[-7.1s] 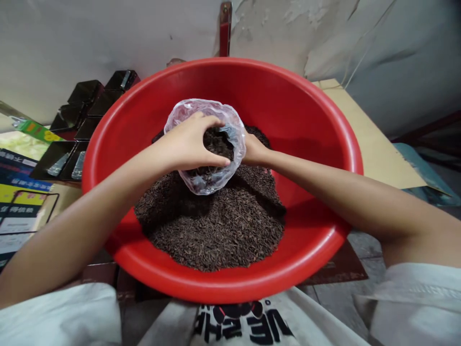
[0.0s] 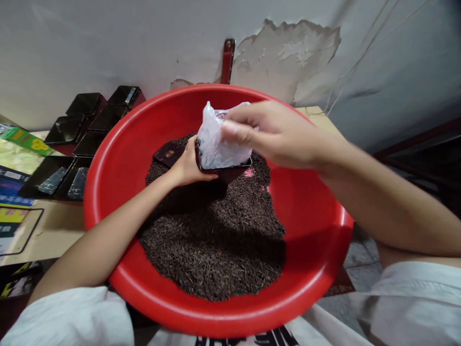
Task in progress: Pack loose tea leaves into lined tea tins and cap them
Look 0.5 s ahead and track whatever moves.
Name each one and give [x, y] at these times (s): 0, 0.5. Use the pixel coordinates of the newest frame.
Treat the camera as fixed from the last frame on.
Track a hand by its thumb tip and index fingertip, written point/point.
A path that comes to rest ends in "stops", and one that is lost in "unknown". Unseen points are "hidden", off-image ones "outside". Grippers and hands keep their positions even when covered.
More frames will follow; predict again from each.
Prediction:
clear plastic liner bag: [223, 139] [235, 153]
left hand: [216, 177]/[203, 135] [218, 186]/[212, 140]
right hand: [214, 123]/[226, 142] [231, 139]/[236, 133]

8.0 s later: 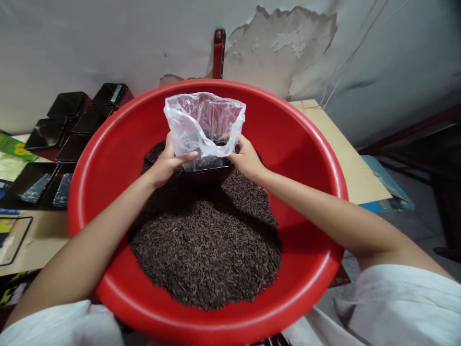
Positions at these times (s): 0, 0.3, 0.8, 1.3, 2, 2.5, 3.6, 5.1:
red and black tea tin: [206, 165] [204, 167] [204, 176] [202, 176] [199, 176] [208, 174] [204, 167] [200, 179]
clear plastic liner bag: [205, 127] [207, 135] [208, 147] [206, 140] [196, 155] [212, 151] [192, 158] [199, 155]
black tin lid with gold emblem: [154, 154] [154, 154] [154, 154] [154, 154] [154, 154] [154, 154] [154, 154] [165, 156]
right hand: [216, 150]/[217, 140] [218, 151]/[217, 154] [216, 166]/[207, 152] [213, 144]/[210, 146] [207, 179]/[201, 152] [206, 149]/[211, 146] [207, 156]/[204, 158] [205, 164]/[198, 137]

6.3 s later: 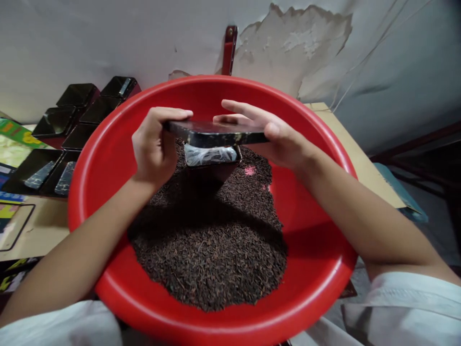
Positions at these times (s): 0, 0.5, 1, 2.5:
black tin lid with gold emblem: [216, 131] [210, 146] [215, 146] [215, 164]
left hand: [174, 120]/[188, 118] [207, 156]/[206, 125] [214, 178]/[212, 130] [194, 133]/[186, 151]
right hand: [255, 106]/[216, 102] [220, 175]/[212, 127] [229, 174]/[220, 124] [226, 134]/[220, 146]

